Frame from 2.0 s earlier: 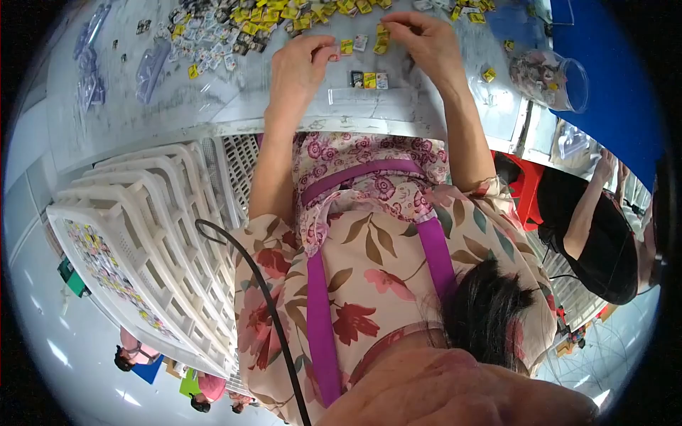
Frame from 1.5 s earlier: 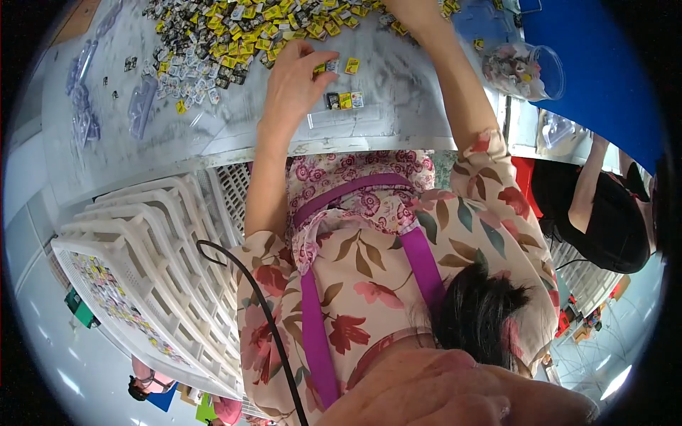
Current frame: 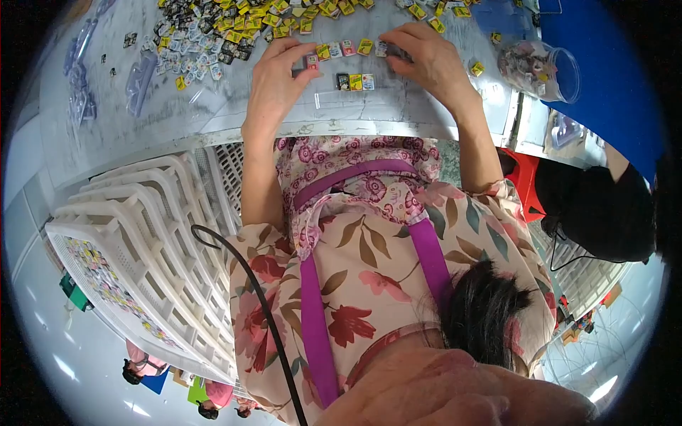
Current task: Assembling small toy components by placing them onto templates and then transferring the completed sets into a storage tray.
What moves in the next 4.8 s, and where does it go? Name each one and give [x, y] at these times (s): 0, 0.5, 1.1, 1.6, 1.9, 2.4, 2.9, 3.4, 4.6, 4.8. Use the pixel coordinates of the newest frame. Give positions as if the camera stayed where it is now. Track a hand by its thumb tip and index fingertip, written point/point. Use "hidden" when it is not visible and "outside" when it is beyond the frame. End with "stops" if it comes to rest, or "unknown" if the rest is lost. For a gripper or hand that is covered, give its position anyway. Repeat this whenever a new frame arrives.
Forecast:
pink tile: [312, 62] [315, 52] [314, 52] [319, 53] [319, 52] [319, 52] [319, 52] [318, 51] [328, 95] [328, 93]
yellow tile: [323, 52] [326, 51] [327, 50] [331, 51] [331, 50] [331, 50] [331, 49] [330, 48] [339, 95] [339, 92]
white tile: [335, 50] [338, 50] [337, 47] [343, 50] [343, 49] [343, 49] [343, 47] [342, 46] [351, 94] [351, 92]
pink tile: [347, 48] [350, 49] [349, 48] [354, 50] [354, 48] [354, 48] [354, 48] [353, 47] [362, 95] [362, 93]
yellow tile: [365, 47] [363, 48] [361, 48] [367, 48] [367, 46] [367, 46] [367, 47] hidden [373, 96] [374, 95]
black tile: hidden hidden hidden hidden [208, 26] [274, 54] [308, 55] [308, 56] [318, 98] [318, 96]
left hand: [318, 70]/[313, 45] [321, 61]/[316, 41] [324, 62]/[319, 44] [330, 58]/[331, 35] [202, 31]/[196, 26] [275, 65]/[265, 48] [314, 64]/[313, 44] [319, 56]/[318, 42] [326, 104]/[325, 87] [326, 101]/[325, 85]
right hand: [393, 60]/[385, 37] [378, 57]/[370, 34] [362, 56]/[358, 37] [366, 55]/[361, 33] [381, 43]/[377, 23] [382, 55]/[377, 33] [371, 56]/[364, 34] [358, 54]/[353, 37] [370, 105]/[370, 89] [370, 105]/[371, 90]

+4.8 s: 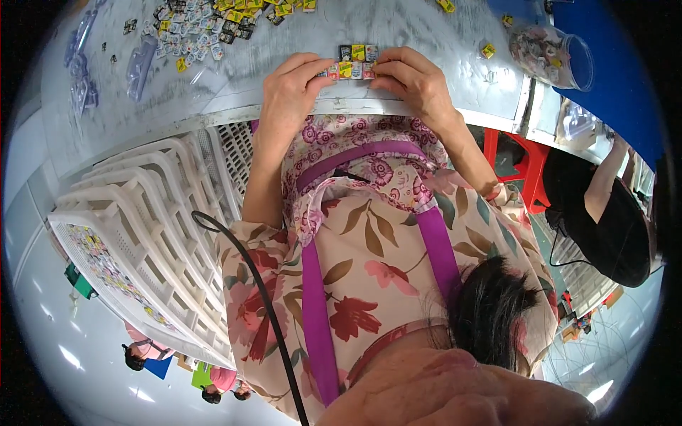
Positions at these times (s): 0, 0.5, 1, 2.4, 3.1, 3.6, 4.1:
clear plastic template with tiles: [358, 62] [358, 62] [358, 62] [258, 90] [150, 268] [143, 293] hidden
left hand: [330, 80]/[329, 63] [330, 89]/[325, 72] [346, 95]/[339, 64] [250, 88]/[247, 48] [132, 341]/[128, 334] [141, 304]/[140, 300] [129, 353]/[121, 351]
right hand: [376, 83]/[377, 68] [381, 96]/[372, 73] [388, 109]/[389, 61] [326, 72]/[307, 1] [304, 60]/[286, 33] [294, 77]/[201, 39] unknown

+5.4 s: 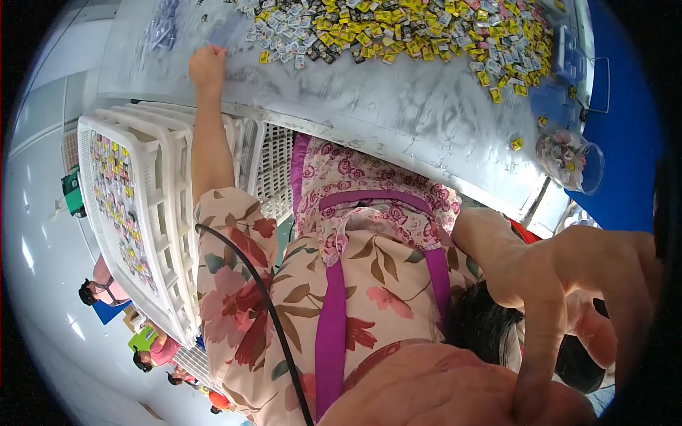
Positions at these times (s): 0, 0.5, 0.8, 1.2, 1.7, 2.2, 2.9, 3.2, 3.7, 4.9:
clear plastic template: [224, 37] [375, 135] [398, 130] [395, 125] stops
black tile: hidden hidden [362, 55] [357, 55] [361, 75] [367, 77] stops
yellow tile: hidden [390, 58] [390, 58] [397, 63] [402, 81] stops
yellow tile: hidden hidden hidden hidden [388, 41] [441, 63] [567, 177] hidden hidden hidden
white tile: hidden hidden hidden hidden hidden hidden hidden hidden [480, 73] [410, 86]
black tile: hidden hidden hidden hidden hidden hidden hidden hidden [322, 52] [349, 80]
left hand: [225, 50]/[218, 52] [357, 138]/[374, 124] [383, 140]/[395, 125] [362, 61]/[357, 48] [365, 83]/[358, 69] [366, 86]/[362, 73] [361, 88]/[358, 74] [366, 88]/[363, 72] [327, 58]/[323, 45] [353, 88]/[357, 70]
right hand: [605, 331]/[636, 301] [508, 87]/[495, 59] [401, 75]/[401, 60] [394, 70]/[399, 55] [394, 56]/[391, 42] [444, 65]/[443, 57] [566, 145]/[572, 134] [451, 79]/[452, 66] [480, 79]/[483, 69] [401, 91]/[399, 73]

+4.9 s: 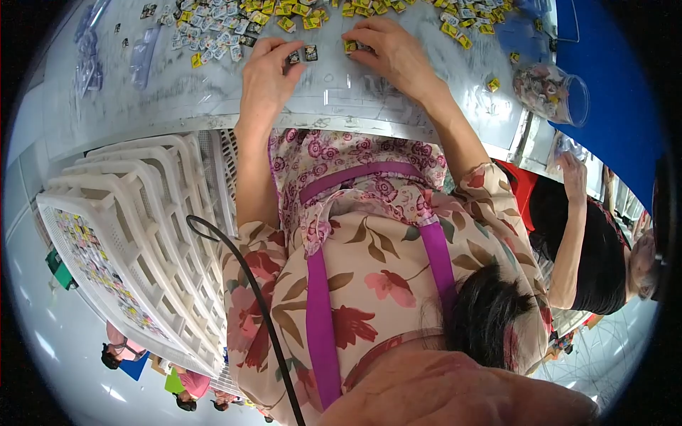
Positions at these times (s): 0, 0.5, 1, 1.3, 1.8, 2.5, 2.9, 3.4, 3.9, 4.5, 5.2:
black tile: [310, 52] [336, 49] [353, 82] [355, 81] hidden hidden [356, 86] stops
yellow tile: [350, 46] [347, 48] [364, 84] [367, 83] [361, 80] [366, 83] stops
white tile: [362, 47] [360, 48] [376, 87] hidden hidden hidden [380, 89] stops
black tile: hidden [265, 51] [265, 51] [265, 51] [265, 51] [265, 51] [269, 50] [274, 50] [359, 49] stops
yellow tile: hidden hidden hidden hidden hidden hidden hidden [304, 13] [374, 46] stops
black tile: hidden hidden hidden hidden hidden hidden hidden hidden hidden outside [345, 49]
left hand: [300, 65]/[299, 44] [335, 60]/[327, 43] [349, 92]/[347, 75] [348, 92]/[348, 74] [349, 94]/[350, 77] [353, 95]/[355, 81] [270, 56]/[270, 38] [275, 53]/[274, 38] [359, 55]/[358, 38] outside [350, 57]/[341, 41]
right hand: [354, 54]/[347, 36] [352, 58]/[346, 40] [370, 96]/[366, 74] [371, 91]/[367, 71] [382, 90]/[381, 77] [387, 97]/[378, 82] [398, 84]/[393, 71] [327, 31]/[318, 21] [380, 46]/[377, 26] outside outside

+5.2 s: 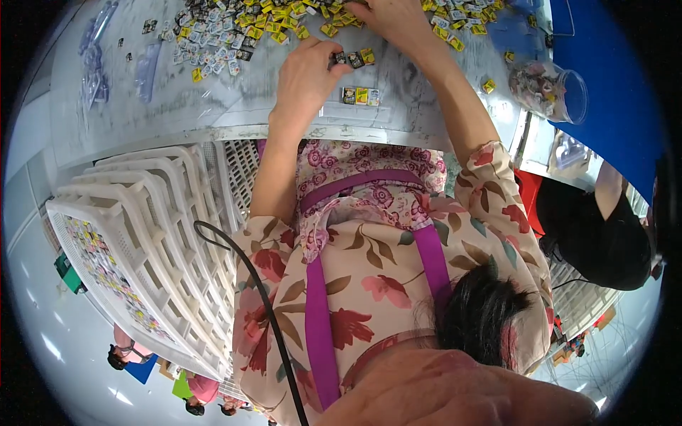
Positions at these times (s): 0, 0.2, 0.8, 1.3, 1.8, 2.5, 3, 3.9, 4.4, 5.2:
black tile: [300, 67] [300, 67] [300, 67] [300, 67] hidden hidden [324, 63] [314, 62] [303, 61] [303, 63]
white tile: hidden hidden [374, 22] [382, 54] [376, 57] [384, 58] stops
white tile: hidden hidden hidden [323, 56] [328, 60] [334, 63] [339, 65] [336, 58] stops
left hand: [345, 67]/[336, 50] [324, 46]/[317, 31] [306, 11]/[307, 2] [310, 46]/[313, 37] [330, 68]/[328, 48] [352, 69]/[347, 51] [327, 67]/[325, 44] [310, 71]/[308, 57] [301, 68]/[298, 55] [298, 68]/[298, 56]
right hand: [351, 7]/outside [348, 2]/outside [380, 32]/[379, 23] [386, 64]/[382, 43] [378, 66]/[374, 44] [382, 69]/[384, 50] outside [404, 53]/[399, 44] [400, 67]/[397, 46] [403, 68]/[399, 47]

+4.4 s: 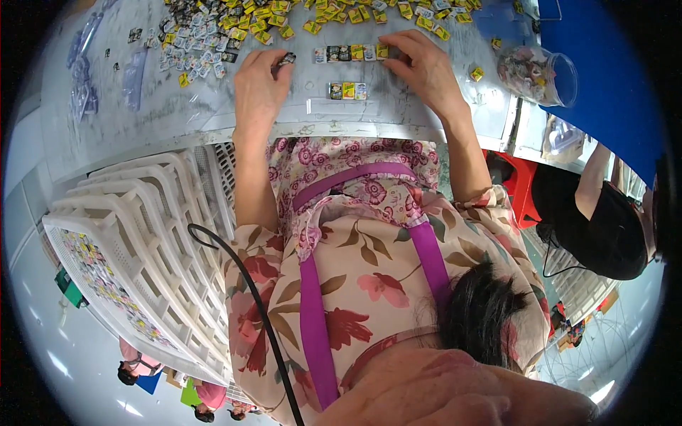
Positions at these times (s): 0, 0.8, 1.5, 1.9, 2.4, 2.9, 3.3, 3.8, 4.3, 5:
pink tile: hidden hidden hidden hidden outside [291, 63] [309, 55] [311, 57] [311, 55] hidden
left hand: [287, 66]/[284, 53] [285, 66]/[284, 54] outside outside outside [298, 52]/[301, 47] [306, 49]/[310, 41] [303, 56]/[305, 45] [305, 56]/[305, 44] [331, 11]/[334, 1]
right hand: [387, 59]/[383, 39] [390, 60]/[385, 40] [392, 58]/[388, 41] [395, 52]/[390, 40] [366, 1]/outside outside outside outside outside [348, 19]/[350, 10]

